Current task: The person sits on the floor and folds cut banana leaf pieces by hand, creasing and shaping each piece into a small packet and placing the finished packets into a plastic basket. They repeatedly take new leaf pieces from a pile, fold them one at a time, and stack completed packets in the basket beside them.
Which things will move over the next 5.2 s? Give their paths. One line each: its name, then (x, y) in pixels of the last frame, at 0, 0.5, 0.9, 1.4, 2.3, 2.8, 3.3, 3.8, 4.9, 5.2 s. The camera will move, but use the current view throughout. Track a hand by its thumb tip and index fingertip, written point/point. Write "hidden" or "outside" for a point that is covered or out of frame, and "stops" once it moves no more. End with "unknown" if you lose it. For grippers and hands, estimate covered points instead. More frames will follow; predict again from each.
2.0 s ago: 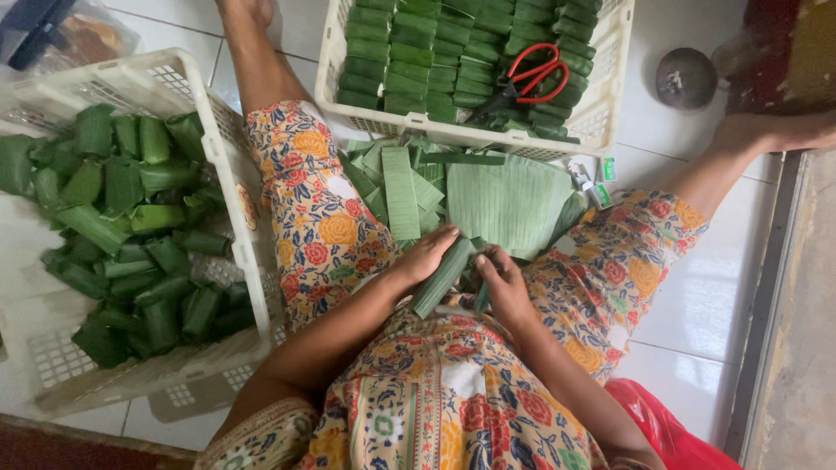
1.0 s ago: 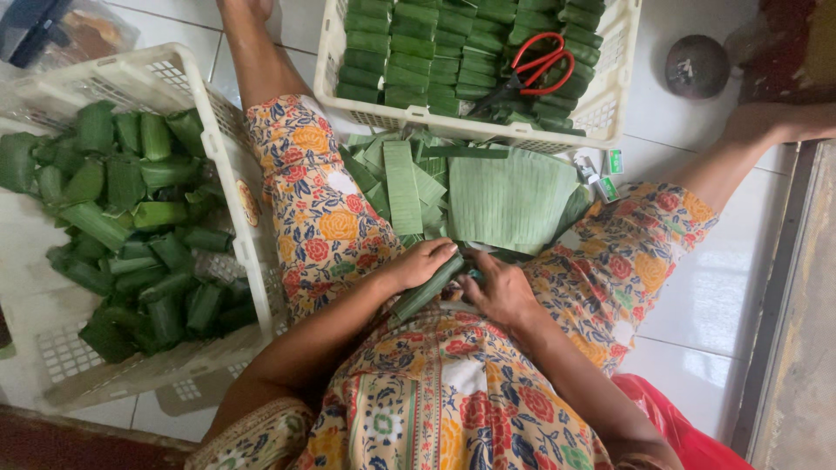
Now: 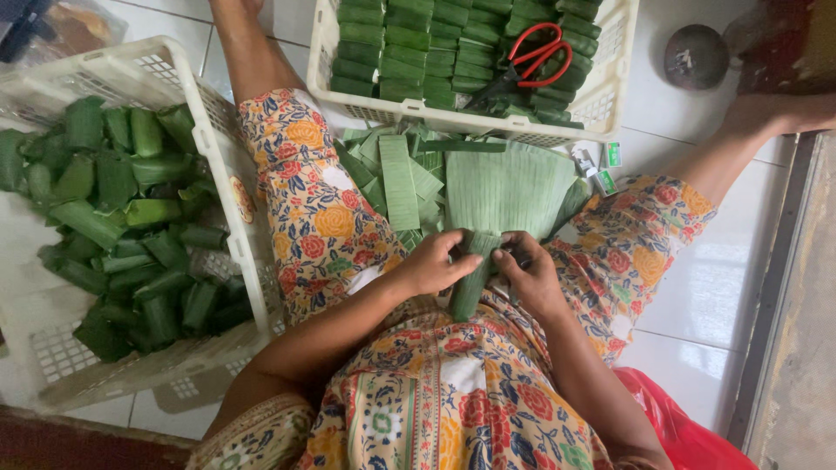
folded banana leaf packet: (472, 275) (459, 285) (460, 284) (461, 285) (440, 279) (439, 279) (176, 274) (171, 302) stops
small teal stapler: (516, 256) (493, 268) (490, 274) (494, 266) (466, 276) (465, 277) (434, 195) hidden hidden hidden
narrow banana leaf strip: (398, 183) (398, 183) (398, 183) (398, 183) (398, 183) (398, 183) (398, 183) (410, 173) (443, 200) (446, 199)
left hand: (477, 261)/(480, 249) (457, 266)/(465, 259) (457, 262)/(446, 245) (466, 257)/(459, 252) (452, 252)/(449, 253) (454, 256)/(452, 256) (195, 237)/(169, 239) (368, 204)/(362, 198) (446, 203)/(455, 200) (450, 204)/(460, 198)
right hand: (497, 253)/(498, 245) (478, 259)/(476, 254) (471, 266)/(472, 260) (476, 258)/(476, 255) (449, 284)/(464, 254) (451, 282)/(465, 264) (425, 189)/(431, 186) (410, 177)/(423, 171) (570, 84)/(577, 84) (567, 80)/(580, 63)

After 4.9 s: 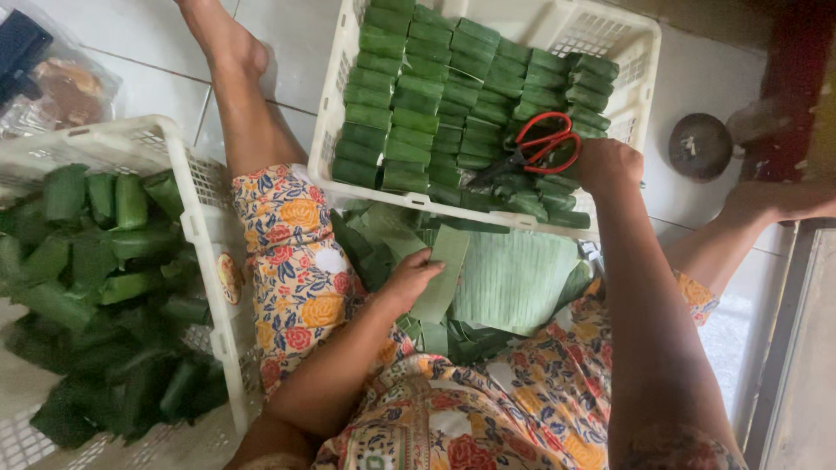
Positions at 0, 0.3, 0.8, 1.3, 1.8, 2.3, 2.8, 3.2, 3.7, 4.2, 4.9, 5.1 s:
small teal stapler: hidden hidden hidden hidden (496, 291) (478, 309) (485, 297) (510, 272) (493, 307) (526, 312) (500, 313) (504, 324)
narrow banana leaf strip: (441, 273) (445, 274) (445, 272) (446, 289) (464, 275) (455, 283) (458, 290) (492, 267) (491, 268) (538, 276) hidden hidden
small banana leaf roll: hidden (587, 139) (582, 171) (452, 273) (464, 280) (456, 280) (458, 284) (490, 261) (487, 260) (531, 265) hidden hidden
wide banana leaf sheet: (515, 279) (515, 279) (515, 279) (515, 279) (515, 279) (515, 279) (515, 279) (515, 279) (491, 277) (512, 294) (478, 324) (472, 328)
left hand: (443, 265)/(452, 261) (447, 268)/(458, 261) (445, 257)/(453, 251) (446, 259)/(453, 257) (454, 260)/(467, 263) (440, 259)/(454, 257) (463, 294)/(461, 278) (448, 253)/(440, 239) (452, 253)/(447, 254) (458, 255)/(453, 260) (471, 311)/(474, 281) (465, 311)/(466, 288)
right hand: (574, 159)/(581, 158) (571, 154)/(584, 138) (592, 187)/(601, 179) (475, 294)/(469, 280) (478, 278)/(487, 277) (460, 297)/(469, 277) (465, 305)/(476, 282) (489, 263)/(497, 256) (492, 269)/(490, 256) (540, 277)/(541, 256) (480, 309)/(476, 301) (491, 315)/(488, 301)

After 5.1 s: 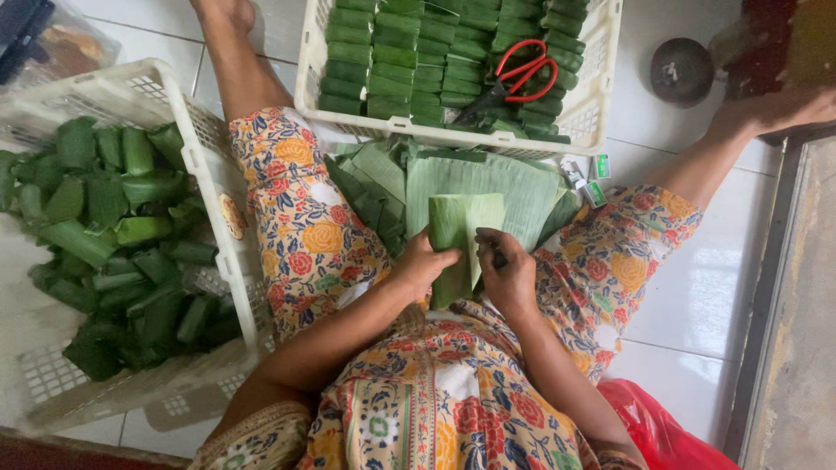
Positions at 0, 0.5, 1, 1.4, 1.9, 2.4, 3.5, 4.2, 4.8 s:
small teal stapler: (496, 256) (473, 259) (489, 263) (491, 244) (486, 264) (499, 269) (470, 307) (465, 288) (505, 259)
wide banana leaf sheet: (460, 245) (456, 242) (447, 265) (452, 276) (442, 291) (454, 293) (425, 288) (418, 307) (440, 270)
left hand: (460, 252)/(460, 230) (459, 253)/(448, 204) (456, 248)/(451, 221) (459, 246)/(454, 226) (447, 250)/(445, 245) (449, 244)/(460, 246) (452, 241)/(454, 248) (458, 268)/(452, 268) (430, 226)/(458, 223)
right hand: (484, 249)/(480, 235) (453, 259)/(466, 234) (473, 253)/(479, 235) (464, 240)/(463, 231) (467, 256)/(466, 243) (475, 260)/(472, 254) (463, 279)/(466, 263) (452, 293)/(471, 280) (484, 258)/(491, 232)

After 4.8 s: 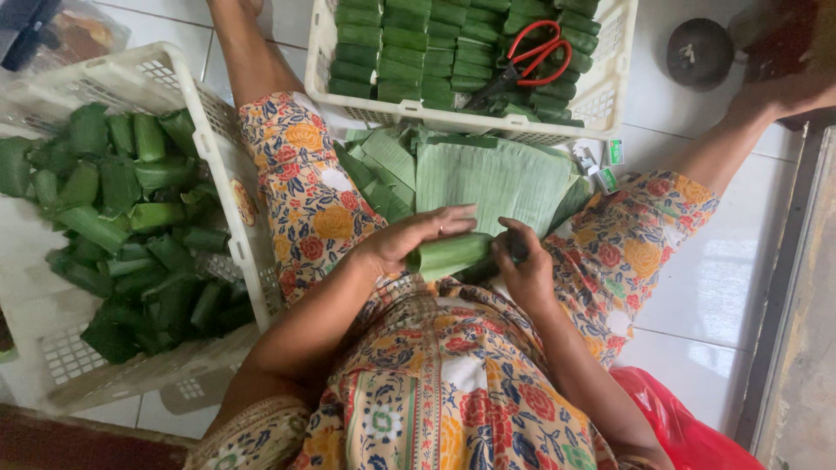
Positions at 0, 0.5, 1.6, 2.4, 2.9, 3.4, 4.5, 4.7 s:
small teal stapler: (516, 247) (522, 265) (501, 274) (503, 279) (509, 266) (490, 295) (464, 281) (474, 266)
wide banana leaf sheet: (452, 255) (475, 272) (462, 290) (465, 290) (465, 290) (450, 272) (441, 286) (408, 248)
left hand: (440, 212)/(468, 210) (473, 282)/(477, 217) (461, 265)/(466, 258) (476, 286)/(468, 254) (478, 258)/(472, 260) (453, 232)/(465, 244) (461, 264)/(451, 265) (423, 249)/(412, 248)
right hand: (495, 246)/(502, 220) (505, 265)/(509, 243) (484, 268)/(480, 260) (483, 274)/(484, 266) (487, 259)/(487, 259) (492, 265)/(488, 254) (454, 287)/(469, 272) (466, 271)/(471, 241)

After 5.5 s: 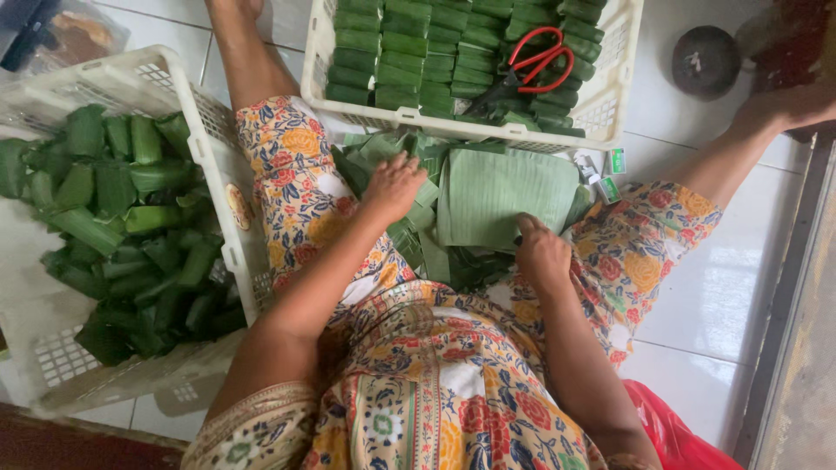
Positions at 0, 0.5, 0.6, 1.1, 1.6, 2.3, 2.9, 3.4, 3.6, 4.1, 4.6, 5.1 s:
small teal stapler: (520, 239) (510, 230) (502, 229) (473, 186) (481, 182) (487, 184) (477, 200) hidden hidden hidden hidden hidden
narrow banana leaf strip: (421, 196) (423, 176) (415, 178) (438, 171) (439, 187) (458, 181) (441, 216) (444, 216) (446, 218) (446, 217) (449, 210) (448, 208)
long banana leaf strip: hidden hidden (396, 202) (405, 168) (405, 189) (407, 180) (396, 175) stops
small banana leaf roll: hidden hidden hidden hidden hidden hidden (443, 114) (443, 114) (444, 115) (445, 106) (453, 149) (443, 206)
left hand: (411, 181)/(418, 174) (413, 173)/(406, 172) (415, 171)/(406, 168) (401, 163)/(398, 169) (407, 179)/(404, 167) (398, 169)/(396, 176) (439, 202)/(445, 200) (443, 202)/(452, 200) (445, 206)/(452, 206) (446, 203)/(454, 202) (428, 177)/(450, 183) (439, 194)/(450, 190)
right hand: (530, 239)/(518, 220) (498, 226)/(497, 214) (485, 222)/(484, 212) (450, 180)/(451, 183) (457, 178)/(456, 173) (467, 181)/(471, 179) (461, 197)/(466, 183) (444, 125)/(446, 101) (435, 140)/(436, 103) (447, 116)/(450, 86) (459, 175)/(459, 136) (465, 212)/(462, 197)

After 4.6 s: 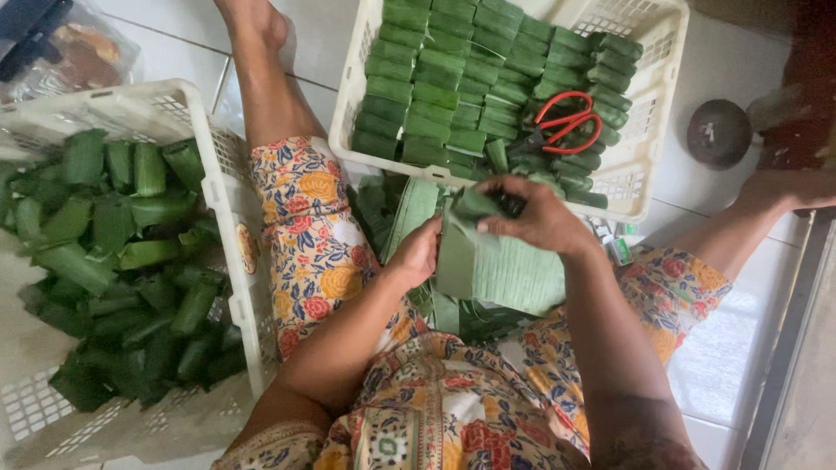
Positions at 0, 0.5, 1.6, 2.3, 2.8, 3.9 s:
small teal stapler: hidden hidden hidden (493, 273) (520, 257) (508, 294)
narrow banana leaf strip: (457, 252) (460, 254) (459, 256) (464, 263) (500, 248) hidden
small banana leaf roll: (478, 206) (457, 255) (458, 266) (465, 264) (501, 249) hidden
wide banana leaf sheet: (520, 266) (520, 266) (520, 266) (520, 266) (523, 257) (483, 294)
left hand: (438, 217)/(459, 224) (449, 236)/(460, 232) (452, 251)/(457, 249) (472, 268)/(464, 260) (466, 242)/(465, 241) (471, 278)/(474, 260)
right hand: (479, 230)/(481, 189) (480, 263)/(479, 251) (464, 285)/(466, 269) (470, 279)/(479, 258) (500, 247)/(501, 242) (488, 288)/(487, 268)

